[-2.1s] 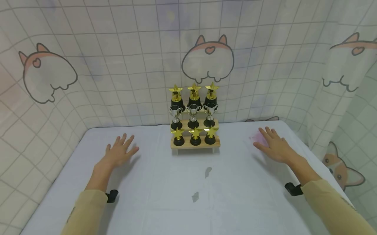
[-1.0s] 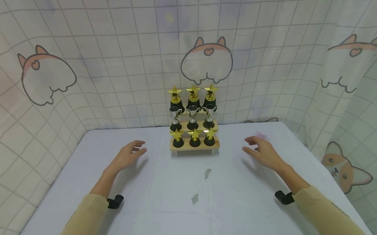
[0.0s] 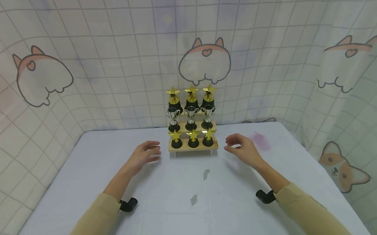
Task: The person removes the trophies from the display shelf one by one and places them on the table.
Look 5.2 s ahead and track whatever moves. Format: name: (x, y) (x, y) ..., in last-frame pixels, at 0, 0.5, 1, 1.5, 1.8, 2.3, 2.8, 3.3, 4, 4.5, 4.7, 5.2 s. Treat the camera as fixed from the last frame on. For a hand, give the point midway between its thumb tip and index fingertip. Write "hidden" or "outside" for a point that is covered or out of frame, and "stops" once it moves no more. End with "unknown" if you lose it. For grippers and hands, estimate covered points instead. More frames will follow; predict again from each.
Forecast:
small gold star trophy: (208, 138) (208, 138) (208, 138) (208, 137) (208, 137) (208, 138) (212, 140) (209, 145) (199, 153) (193, 156) (190, 157) (183, 161)
left hand: (160, 145) (165, 145) (169, 143) stops
right hand: (223, 143) (216, 140) (211, 139) (208, 139) (207, 139) (207, 141) (210, 141) (208, 144) (197, 153) (191, 154) (189, 156) (183, 160)

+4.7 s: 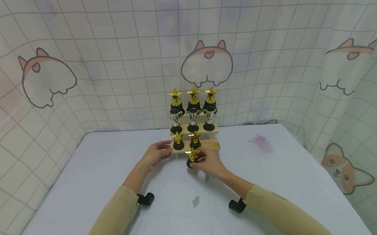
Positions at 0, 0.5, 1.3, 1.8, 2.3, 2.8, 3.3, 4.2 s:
small gold star trophy: (192, 159) (185, 162) (179, 164) stops
right hand: (191, 157) (184, 161) (178, 162) (180, 162) (188, 162) (199, 148) (197, 141) (194, 144)

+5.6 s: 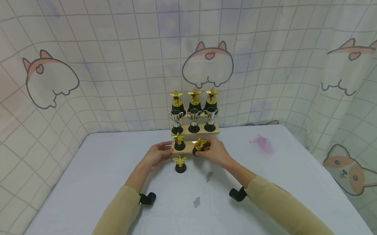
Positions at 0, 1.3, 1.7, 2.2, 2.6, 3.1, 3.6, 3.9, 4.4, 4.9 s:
small gold star trophy: (199, 147) (197, 163) stops
right hand: (198, 146) (195, 162) (195, 163) (194, 162) (196, 162) (202, 161) (207, 155) (206, 150) (197, 145) (186, 144)

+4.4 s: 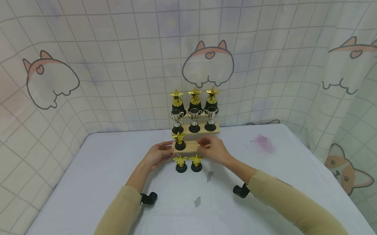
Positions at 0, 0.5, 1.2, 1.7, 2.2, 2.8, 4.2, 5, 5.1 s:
small gold star trophy: (180, 141) (180, 141) (179, 142) (178, 142) (179, 143) (182, 143) (189, 142) (198, 142) (200, 142)
right hand: (197, 145) (187, 144) (183, 144) (180, 143) (179, 144) (183, 144) (188, 141) (196, 143) (198, 144)

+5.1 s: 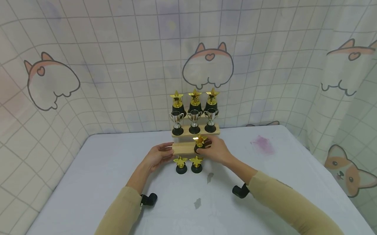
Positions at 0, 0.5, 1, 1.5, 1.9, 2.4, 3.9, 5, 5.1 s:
small gold star trophy: (200, 144) (207, 146) (214, 151) (213, 158) (213, 161) stops
right hand: (198, 145) (206, 146) (211, 152) (211, 158) (211, 161) (210, 161) (220, 138) (211, 124) (211, 124)

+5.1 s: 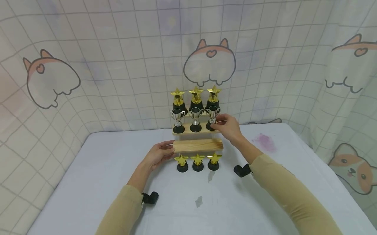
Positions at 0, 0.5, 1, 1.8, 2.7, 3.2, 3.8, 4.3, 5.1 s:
small silver cup trophy: (212, 119) (212, 119) (212, 119) (212, 119) (213, 124) (212, 132) (208, 143) (202, 153) (189, 170)
right hand: (212, 122) (211, 121) (210, 122) (210, 122) (211, 127) (210, 135) (206, 146) (199, 155) (188, 172)

